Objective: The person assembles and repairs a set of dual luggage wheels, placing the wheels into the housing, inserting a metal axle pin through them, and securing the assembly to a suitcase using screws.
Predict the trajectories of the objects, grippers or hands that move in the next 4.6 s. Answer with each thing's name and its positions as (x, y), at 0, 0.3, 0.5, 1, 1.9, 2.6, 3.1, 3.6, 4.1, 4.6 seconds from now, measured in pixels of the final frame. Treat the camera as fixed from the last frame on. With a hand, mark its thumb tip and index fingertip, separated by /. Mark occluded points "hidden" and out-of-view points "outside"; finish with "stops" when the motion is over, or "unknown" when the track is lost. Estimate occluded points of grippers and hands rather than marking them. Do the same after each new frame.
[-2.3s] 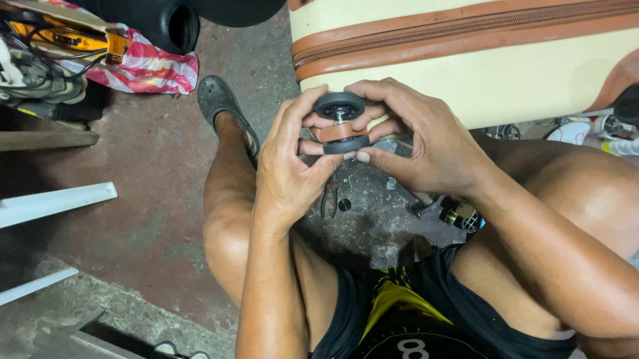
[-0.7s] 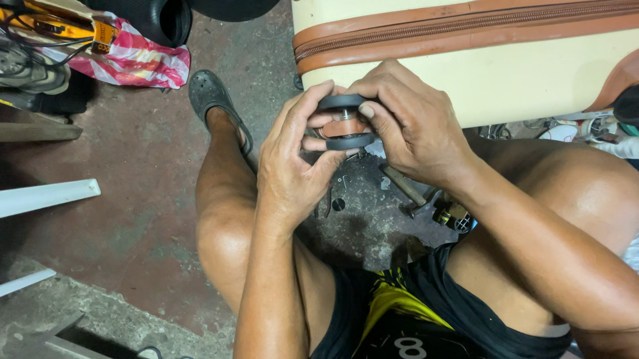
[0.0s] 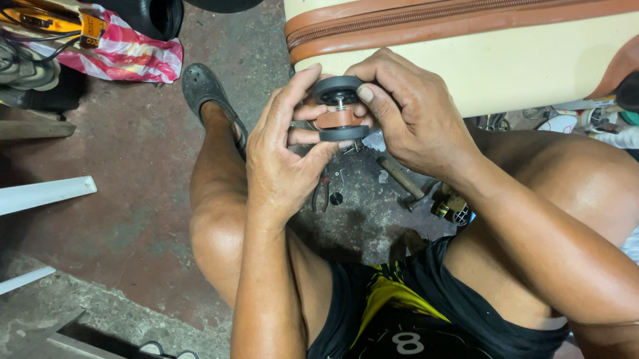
left hand: (344, 139)/(314, 67) (344, 138)/(318, 68) (344, 135)/(318, 70) (345, 139)/(325, 78) (352, 132)/(331, 86) (360, 137)/(335, 85) (353, 141)/(325, 88) (360, 143)/(333, 92) (352, 140)/(327, 89) (353, 148)/(325, 75)
right hand: (360, 84)/(350, 82) (368, 84)/(354, 86) (364, 84)/(352, 83) (352, 113)/(350, 83) (351, 146)/(342, 84) (356, 137)/(349, 81) (358, 143)/(351, 79) (363, 136)/(353, 88) (359, 136)/(353, 85) (364, 144)/(346, 90)

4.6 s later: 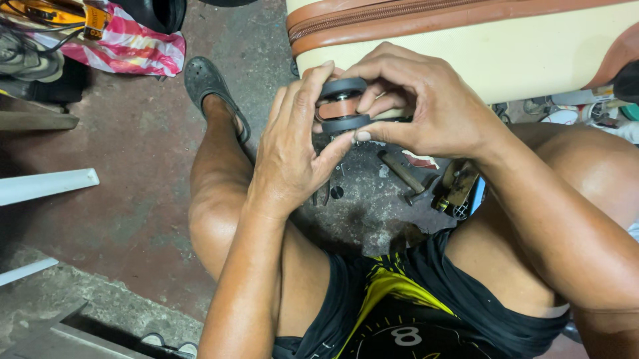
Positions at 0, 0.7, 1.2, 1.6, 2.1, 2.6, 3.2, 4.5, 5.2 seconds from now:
dual black luggage wheel caster with brown housing: (343, 107) (345, 107) (343, 114) (343, 111) (338, 118) (335, 121) (327, 117) (322, 131) (330, 137)
left hand: (353, 137)/(326, 63) (360, 134)/(336, 79) (362, 141)/(339, 86) (358, 138)/(337, 82) (351, 150)/(328, 71) (316, 142)/(300, 116) (298, 117)/(298, 113) (339, 128)/(300, 101) (339, 149)/(306, 105)
right hand: (364, 134)/(347, 79) (367, 124)/(353, 79) (362, 134)/(347, 82) (359, 135)/(352, 79) (362, 121)/(352, 98) (365, 141)/(352, 89) (342, 150)/(349, 94) (351, 135)/(315, 95) (350, 152)/(324, 101)

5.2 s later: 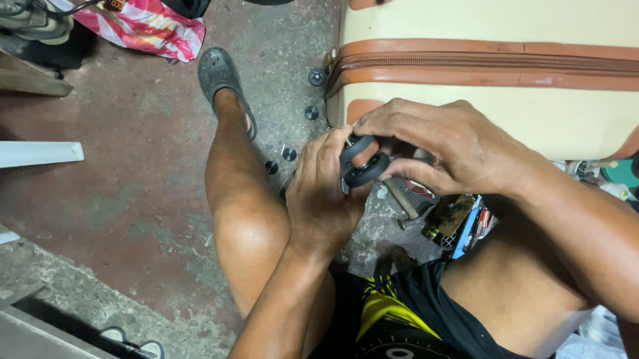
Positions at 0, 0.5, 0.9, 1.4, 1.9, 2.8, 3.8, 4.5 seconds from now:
dual black luggage wheel caster with brown housing: (363, 160) (361, 159) (362, 157) (361, 157) (367, 140) (375, 134) (363, 115) (381, 102)
left hand: (367, 171)/(344, 125) (371, 166)/(342, 125) (373, 168)/(348, 130) (381, 170)/(341, 128) (338, 154)/(337, 144) (362, 155)/(349, 155) (379, 127)/(356, 107) (397, 118)/(378, 85)
right hand: (383, 177)/(365, 124) (381, 180)/(363, 122) (378, 179)/(365, 126) (367, 190)/(400, 147) (380, 174)/(386, 112) (393, 149)/(387, 105) (411, 184)/(407, 159) (377, 188)/(386, 187)

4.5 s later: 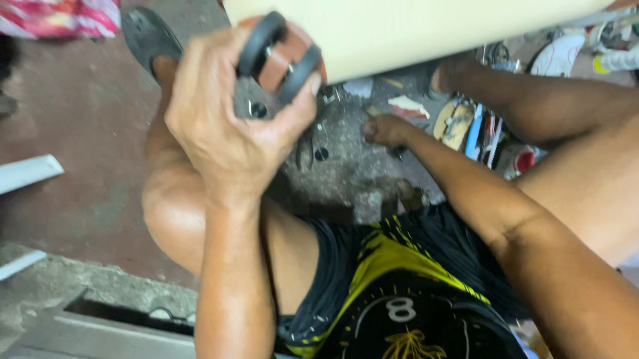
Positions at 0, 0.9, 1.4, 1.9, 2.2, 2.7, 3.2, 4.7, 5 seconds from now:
dual black luggage wheel caster with brown housing: (280, 60) (285, 89) (292, 80) (292, 81) (294, 90) (295, 90) (282, 128) (274, 129) (273, 125)
left hand: (312, 75)/(263, 39) (319, 94)/(271, 63) (326, 82)/(277, 49) (325, 90)/(274, 56) (334, 102)/(275, 58) (302, 116)/(247, 42) (240, 115)/(228, 84) (273, 139)/(242, 108) (273, 134)/(244, 104)
right hand: (364, 142)/(374, 139) (353, 157)/(351, 145) (350, 152)/(350, 143) (352, 153)/(352, 144) (351, 160)/(350, 147) (356, 135)/(339, 68) (336, 143)/(312, 96) (302, 148)/(297, 121) (301, 151)/(298, 114)

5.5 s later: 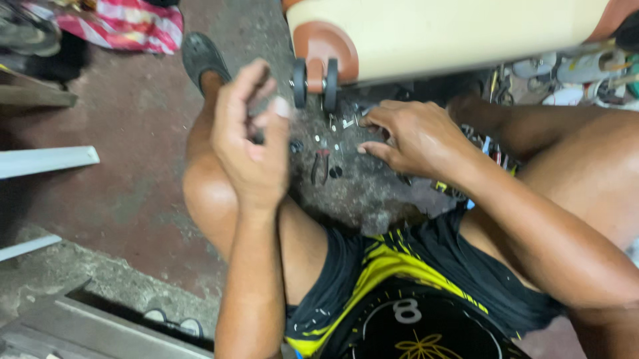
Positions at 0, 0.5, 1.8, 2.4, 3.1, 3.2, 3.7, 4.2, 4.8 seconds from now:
dual black luggage wheel caster with brown housing: (315, 83) (315, 83) (315, 83) (338, 67) (341, 65) (338, 64) (333, 67) (335, 70) (338, 71)
left hand: (279, 101)/(259, 72) (209, 88)/(209, 73) (293, 111)/(278, 72) (310, 98)/(298, 71) (305, 94)/(298, 67) (300, 93)/(294, 66) (297, 94)/(288, 65) (298, 92)/(291, 65) (304, 93)/(299, 66)
right hand: (365, 149)/(368, 123) (369, 159)/(369, 161) (354, 127)/(354, 127) (346, 64)/(348, 63) (342, 68)/(346, 64) (339, 73)/(343, 70) (335, 81)/(341, 79) (335, 87)/(342, 80) (337, 85)/(340, 72)

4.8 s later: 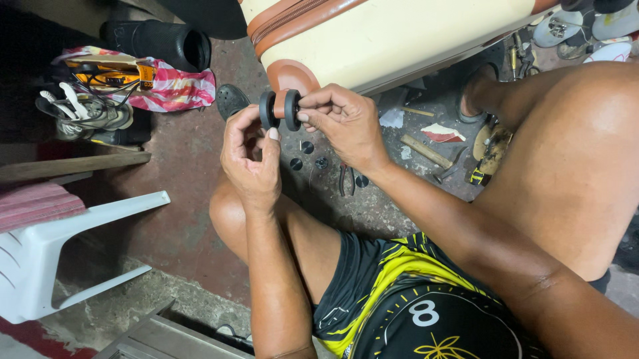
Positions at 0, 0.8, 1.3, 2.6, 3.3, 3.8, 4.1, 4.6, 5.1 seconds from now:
dual black luggage wheel caster with brown housing: (281, 110) (276, 111) (283, 111) (289, 110) (277, 112) (268, 113) (290, 106) stops
left hand: (272, 129)/(262, 110) (276, 131)/(252, 110) (222, 106)/(255, 77) (233, 83)/(281, 79) (222, 96)/(271, 82) (190, 112)/(245, 82) (200, 99)/(235, 99) (234, 88)/(253, 93) (296, 111)/(294, 113)
right hand: (302, 114)/(302, 103) (295, 130)/(294, 105) (296, 117)/(285, 96) (309, 107)/(301, 84) (370, 118)/(363, 119) (382, 163)/(386, 164) (371, 150)/(372, 145) (336, 147)/(339, 138) (362, 146)/(366, 138)

